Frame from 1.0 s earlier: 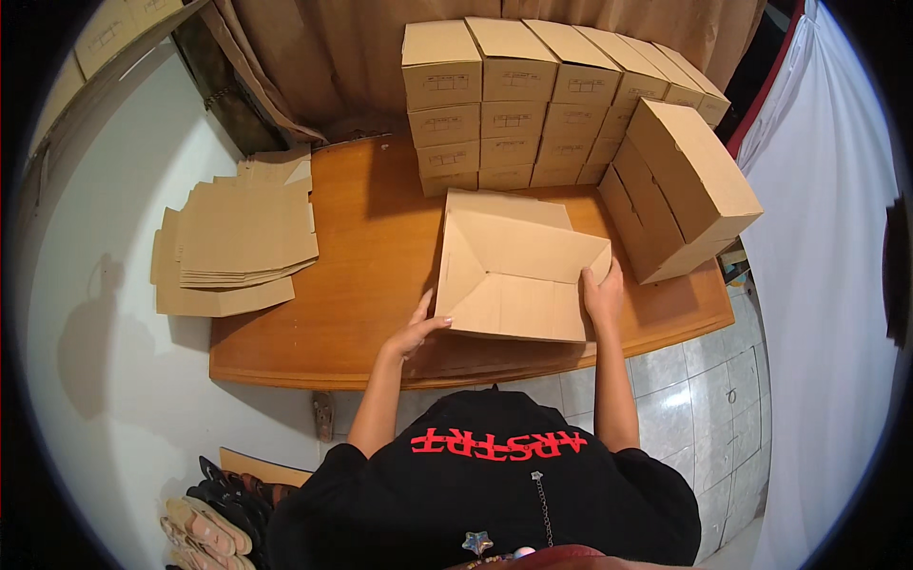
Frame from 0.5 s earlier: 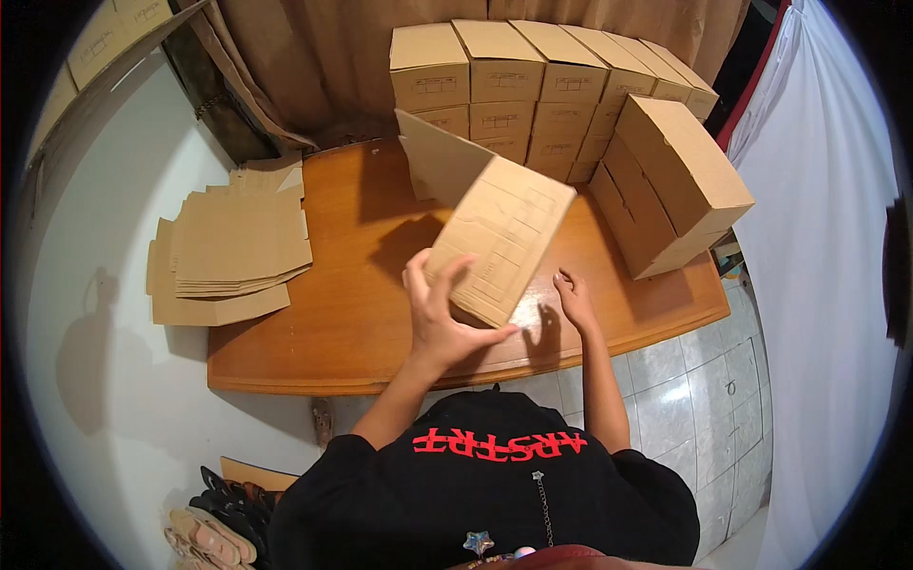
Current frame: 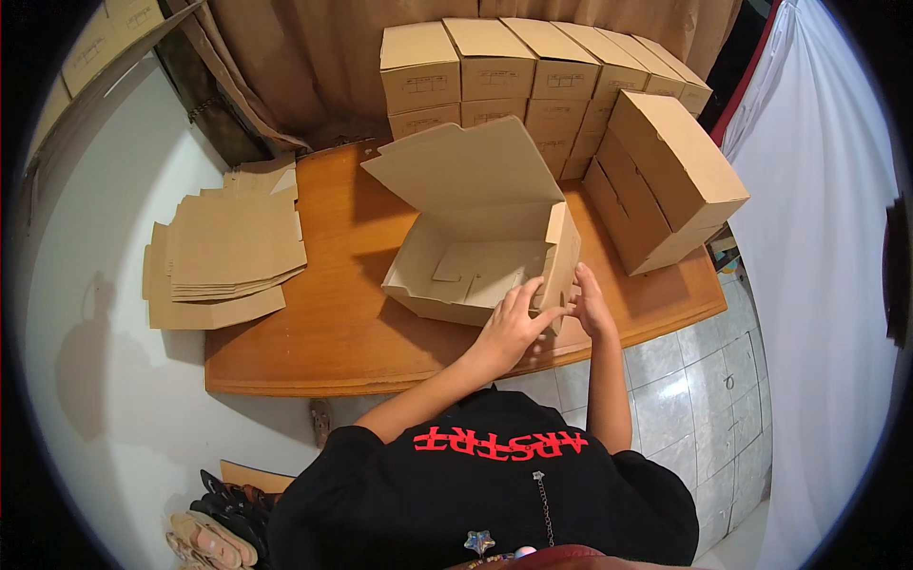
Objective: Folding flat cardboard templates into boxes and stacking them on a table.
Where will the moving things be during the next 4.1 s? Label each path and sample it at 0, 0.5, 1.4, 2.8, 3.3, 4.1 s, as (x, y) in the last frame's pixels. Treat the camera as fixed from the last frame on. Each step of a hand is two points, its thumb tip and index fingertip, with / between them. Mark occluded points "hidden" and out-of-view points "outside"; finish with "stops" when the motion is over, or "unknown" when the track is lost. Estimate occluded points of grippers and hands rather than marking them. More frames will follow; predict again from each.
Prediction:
brown cardboard box with hinged lid: (482, 254) (494, 268) (490, 264) (536, 260) (574, 235) (583, 227)
left hand: (535, 329)/(556, 309) (441, 313)/(421, 284) (442, 302)/(409, 280) (536, 309)/(499, 275) (544, 265)/(531, 239) (557, 258)/(541, 237)
right hand: (579, 267)/(573, 266) (589, 262)/(580, 258) (528, 304)/(542, 276) (579, 316)/(609, 294) (582, 304)/(613, 282) (586, 300)/(613, 275)

